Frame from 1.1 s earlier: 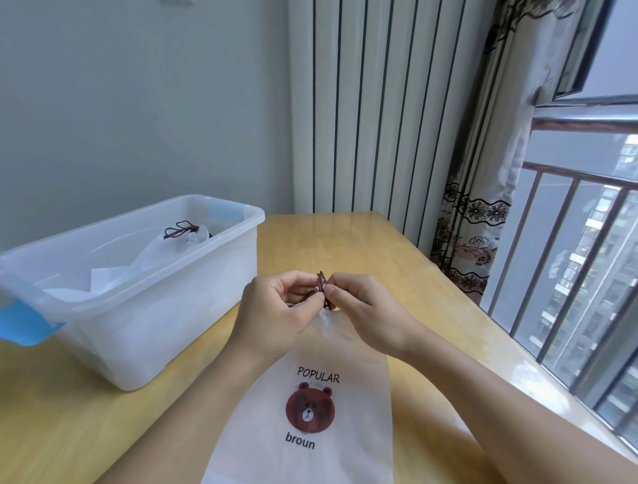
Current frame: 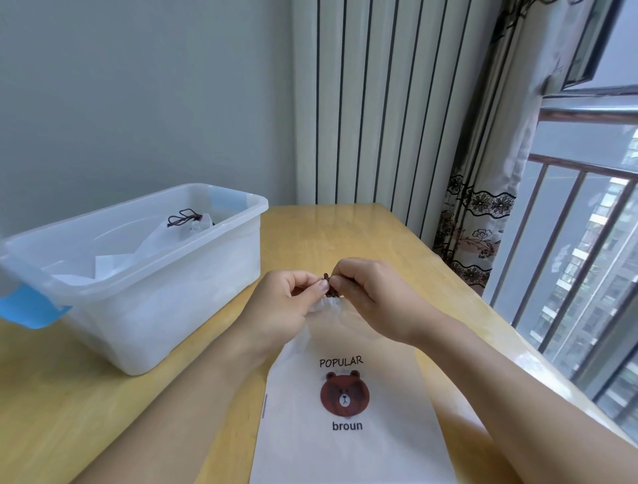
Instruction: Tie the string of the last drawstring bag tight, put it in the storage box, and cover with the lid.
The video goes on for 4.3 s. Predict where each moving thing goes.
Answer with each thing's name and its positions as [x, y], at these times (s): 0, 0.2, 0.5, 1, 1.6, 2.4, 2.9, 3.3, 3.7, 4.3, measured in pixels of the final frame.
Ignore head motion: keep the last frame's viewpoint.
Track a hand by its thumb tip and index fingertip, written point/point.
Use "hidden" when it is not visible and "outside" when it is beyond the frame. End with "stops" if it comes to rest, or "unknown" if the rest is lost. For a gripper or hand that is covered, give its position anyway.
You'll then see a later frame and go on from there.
white drawstring bag with bear print: [344, 394] [345, 389] [349, 391] [342, 393] [345, 397] [319, 392] [330, 395] [329, 397] [322, 371] [328, 306]
left hand: [325, 282]/[335, 295] [323, 279]/[333, 293] [324, 276]/[336, 292] [330, 272]/[329, 282] [331, 287]/[343, 265] [317, 270]/[319, 273] [332, 290]/[342, 282] [332, 300]/[332, 299] [294, 276]/[303, 286] [320, 214]/[311, 222]
right hand: [334, 277]/[344, 294] [336, 276]/[341, 289] [336, 275]/[343, 290] [336, 273]/[333, 281] [336, 275]/[325, 292] [333, 280]/[324, 289] [341, 285]/[336, 293] [338, 296]/[334, 305] [348, 278]/[345, 283] [368, 217]/[361, 239]

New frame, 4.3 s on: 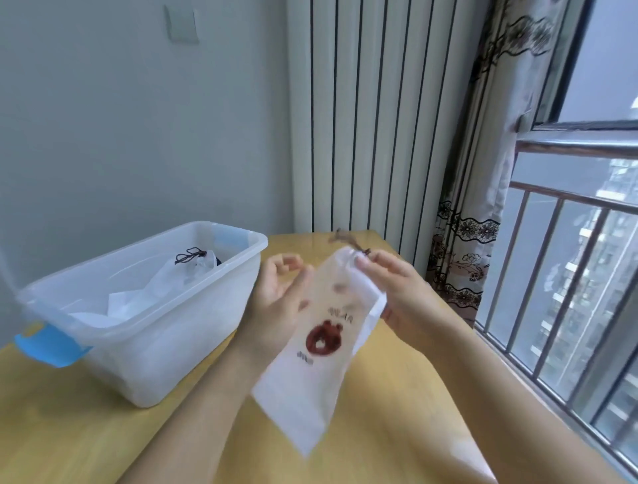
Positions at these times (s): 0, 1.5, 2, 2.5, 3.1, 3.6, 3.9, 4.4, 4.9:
white drawstring bag with bear print: [321, 341] [286, 271] [296, 269] [303, 269] [290, 267] [290, 276] [293, 263] hidden hidden
box lid with blue handle: hidden [187, 261] [213, 264] [213, 266] [183, 313] [150, 287] [158, 135] [313, 217] [304, 242]
left hand: [312, 258]/[306, 262] [214, 234]/[219, 230] [212, 276]/[170, 272] [197, 287]/[160, 279] [117, 335]/[123, 334] [62, 292]/[70, 294] [68, 179]/[70, 175] [250, 211]/[257, 211] [240, 226]/[239, 226]
right hand: [356, 258]/[350, 275] [265, 235]/[283, 247] unknown

